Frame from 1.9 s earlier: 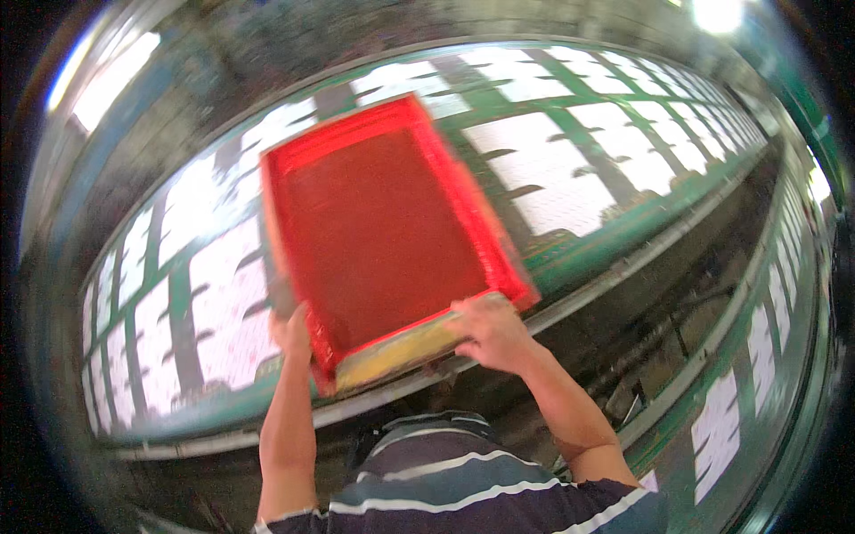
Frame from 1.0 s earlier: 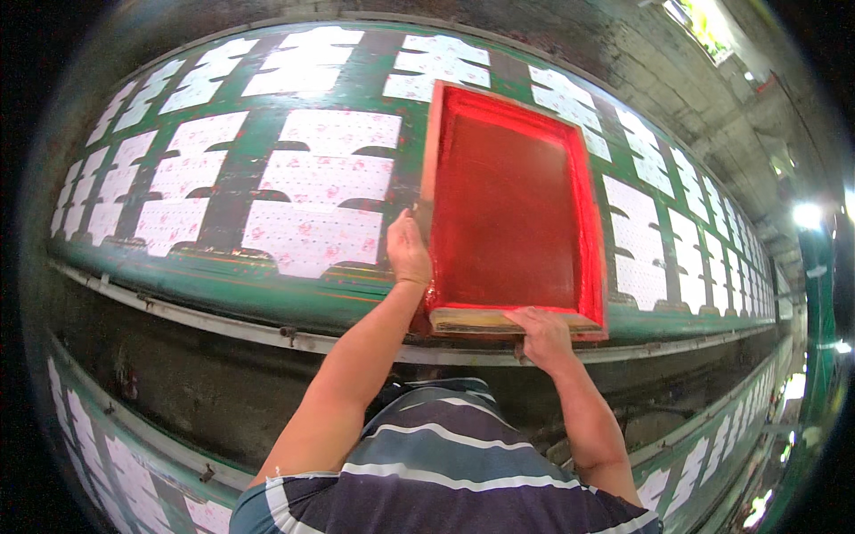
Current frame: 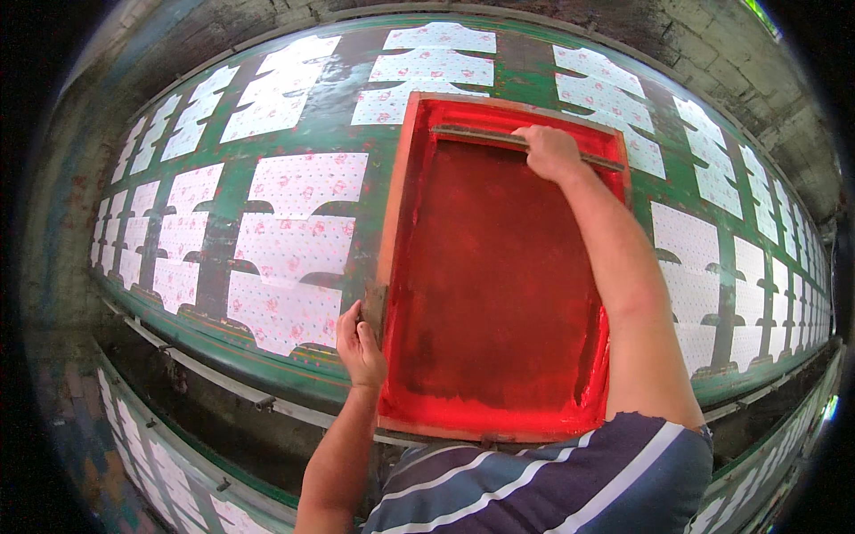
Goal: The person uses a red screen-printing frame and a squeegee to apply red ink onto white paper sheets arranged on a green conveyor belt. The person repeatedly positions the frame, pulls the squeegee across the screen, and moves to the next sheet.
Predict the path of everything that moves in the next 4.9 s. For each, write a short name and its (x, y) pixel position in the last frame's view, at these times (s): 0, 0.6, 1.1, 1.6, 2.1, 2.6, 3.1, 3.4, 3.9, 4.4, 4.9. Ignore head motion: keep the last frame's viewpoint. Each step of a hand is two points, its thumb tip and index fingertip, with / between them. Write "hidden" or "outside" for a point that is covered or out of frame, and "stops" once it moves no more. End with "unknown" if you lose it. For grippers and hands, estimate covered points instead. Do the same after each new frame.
red screen-printing frame: (501, 267) (503, 275) (507, 286) (515, 280) (525, 290) (520, 280) (582, 280) (649, 289) (682, 294) (675, 296) (690, 302)
yellow wooden squeegee: (529, 144) (534, 176) (520, 357) (500, 419) (491, 405) (493, 415) (549, 419) (621, 410) (657, 407) (676, 405) (682, 399)
left hand: (361, 320)/(358, 304) (360, 313)/(355, 301) (376, 293)/(365, 279) (389, 293)/(364, 274) (371, 290)/(356, 287) (372, 302)/(363, 300) (411, 300)/(403, 295) (527, 313)/(517, 311) (597, 331)/(584, 330) (611, 327)/(591, 323) (626, 323)/(603, 308)
right hand: (536, 148)/(516, 134) (537, 180)/(523, 169) (523, 362)/(509, 349) (472, 438)/(488, 411) (602, 389)/(619, 371) (601, 384)/(615, 361) (648, 378)/(656, 362) (690, 372)/(696, 357) (711, 371)/(719, 354) (684, 414)/(683, 402) (687, 404)/(678, 394)

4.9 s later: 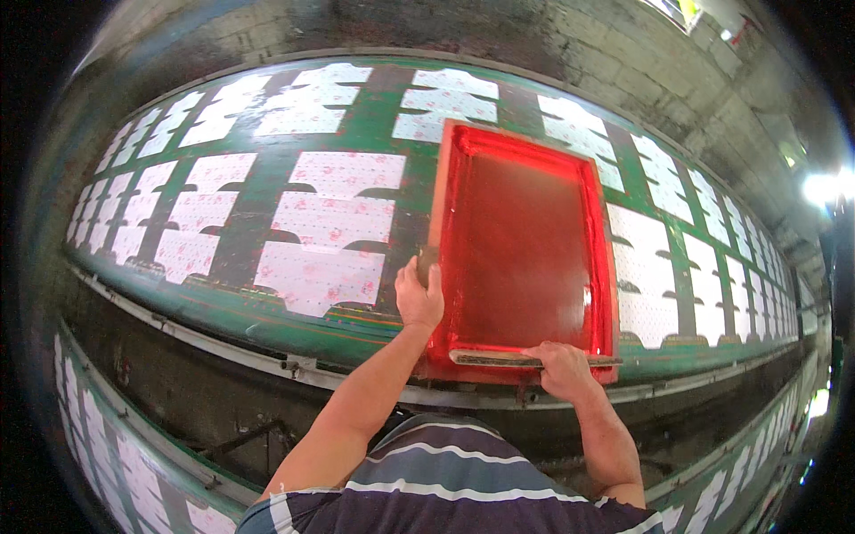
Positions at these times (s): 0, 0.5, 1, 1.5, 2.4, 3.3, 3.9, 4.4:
red screen-printing frame: (518, 248) (518, 252) (517, 251) (512, 250) (523, 263) (539, 261) (549, 255) (598, 257)
yellow wooden squeegee: (534, 359) (526, 330) (531, 197) (531, 159) (529, 353) (506, 363) (531, 370) (579, 359)
left hand: (435, 267)/(414, 257) (421, 269)/(411, 259) (404, 278)/(399, 272) (405, 282)/(399, 279) (425, 260)/(406, 253) (416, 264)/(396, 254) (461, 277)/(448, 262) (495, 266)/(482, 254)
right hand: (544, 366)/(527, 353) (530, 337)/(516, 319) (529, 196)/(518, 188) (531, 162)/(522, 158) (528, 360)/(516, 348) (601, 346)/(611, 332) (596, 338)/(599, 319) (646, 324)/(645, 312)

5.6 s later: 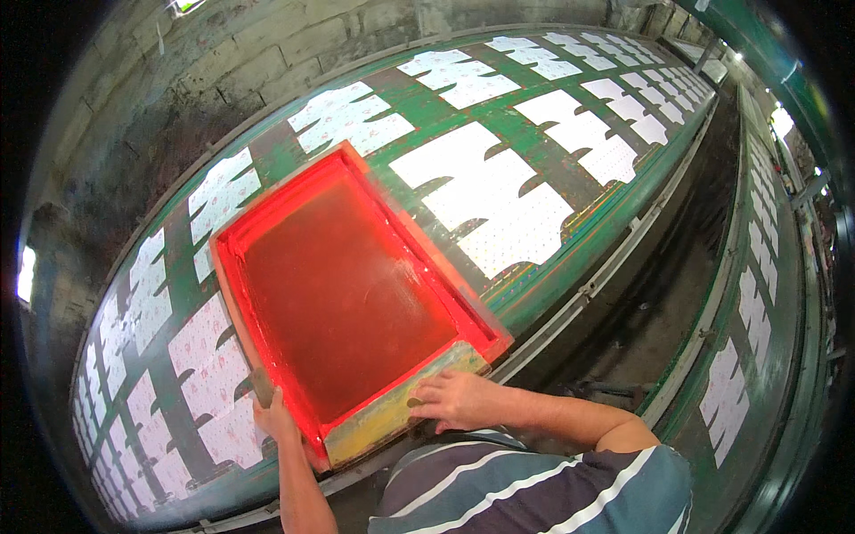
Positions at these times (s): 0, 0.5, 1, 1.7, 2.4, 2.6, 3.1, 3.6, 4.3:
red screen-printing frame: (345, 300) (335, 307) (332, 319) (328, 302) (333, 304) (341, 309) (336, 310) (343, 294) (339, 302)
yellow wooden squeegee: (405, 405) (398, 390) (403, 401) (300, 242) (298, 222) (318, 262) (397, 386) (405, 407) (407, 404)
right hand: (437, 426)/(414, 408) (407, 396)/(388, 390) (414, 401)/(389, 396) (306, 242)/(292, 243) (302, 223)/(296, 223) (324, 261)/(317, 262) (403, 389)/(393, 386) (423, 416)/(416, 397) (465, 311)/(462, 293)

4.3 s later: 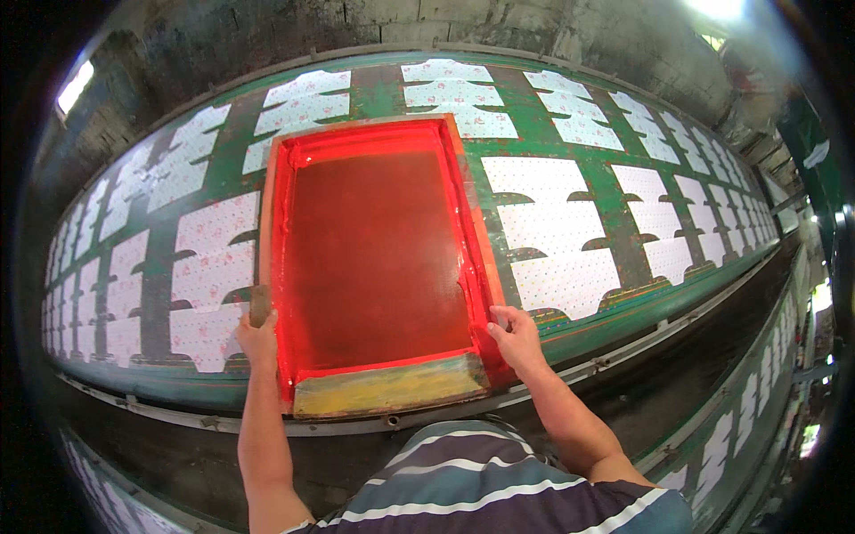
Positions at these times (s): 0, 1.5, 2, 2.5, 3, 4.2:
red screen-printing frame: (374, 260) (556, 236) (552, 237) (555, 242) (555, 238) (542, 239)
yellow wooden squeegee: (390, 387) (577, 349) (592, 329) (592, 340) (571, 275) (539, 157)
left hand: (273, 311)/(264, 311) (473, 292)/(457, 290) (479, 280)/(462, 283) (481, 269)/(454, 265) (476, 278)/(454, 271) (459, 296)/(442, 290)
right hand: (487, 328)/(492, 311) (634, 293)/(635, 279) (608, 335)/(598, 324) (600, 341)/(586, 333) (577, 278)/(564, 267) (545, 161)/(538, 159)

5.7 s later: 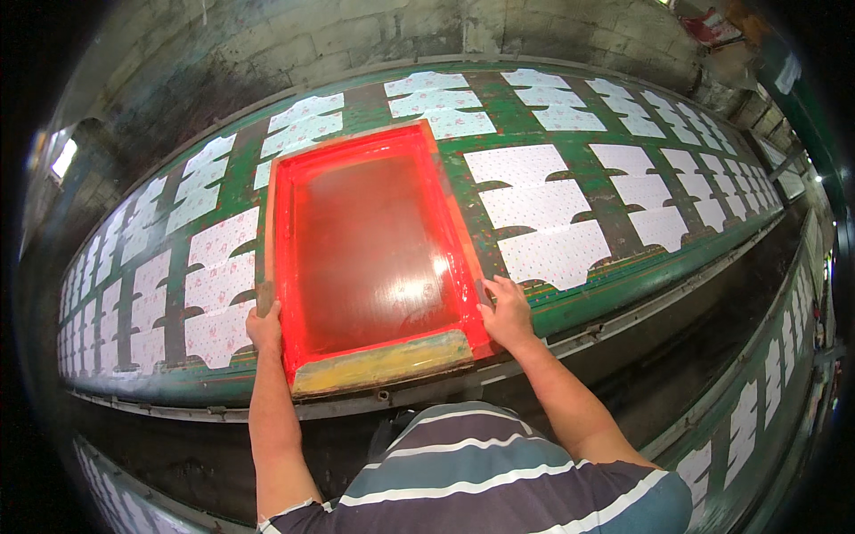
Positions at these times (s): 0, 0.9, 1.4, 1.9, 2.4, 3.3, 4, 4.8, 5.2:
red screen-printing frame: (370, 251) (378, 244) (497, 214) (539, 210) (532, 213) (534, 205) (528, 212) (532, 224) (540, 220)
yellow wooden squeegee: (382, 364) (394, 365) (526, 329) (569, 318) (579, 302) (552, 254) (503, 129) (546, 209) (578, 292)
left hand: (277, 303)/(271, 306) (278, 303)/(274, 300) (397, 270)/(384, 270) (461, 263)/(443, 265) (464, 261)/(445, 266) (443, 264)/(440, 258) (444, 276)/(433, 275) (441, 260)/(434, 262) (454, 252)/(434, 252)
right hand: (475, 305)/(481, 280) (500, 293)/(492, 278) (601, 269)/(596, 257) (630, 262)/(627, 250) (602, 307)/(588, 293) (564, 257)/(546, 246) (509, 130)/(494, 127) (554, 210)/(542, 211) (584, 296)/(570, 292)

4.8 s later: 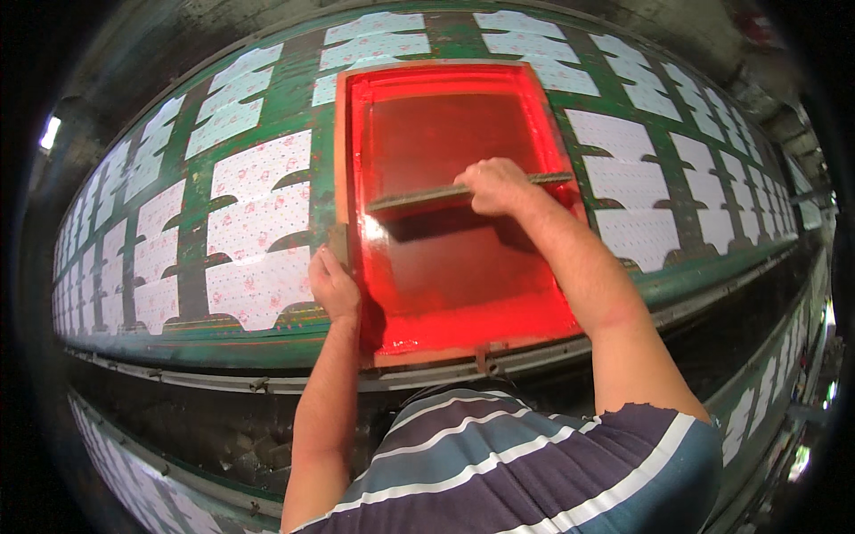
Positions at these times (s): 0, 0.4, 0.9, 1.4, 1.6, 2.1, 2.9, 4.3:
red screen-printing frame: (454, 207) (461, 205) (453, 199) (472, 203) (468, 201) (521, 183) (622, 184) (632, 192)
yellow wooden squeegee: (470, 192) (488, 309) (482, 337) (477, 333) (479, 335) (534, 316) (634, 296) (654, 284)
left hand: (325, 249)/(328, 245) (341, 240)/(326, 235) (340, 242)/(324, 244) (337, 251)/(328, 253) (337, 255)/(329, 257) (373, 237)/(363, 237) (557, 227)/(535, 227) (570, 212)/(547, 207)
right hand: (480, 196)/(466, 194) (493, 315)/(477, 306) (527, 333)/(526, 311) (573, 274)/(583, 246) (580, 272)/(582, 250) (626, 250)/(625, 237) (682, 248)/(683, 241) (661, 286)/(650, 279)

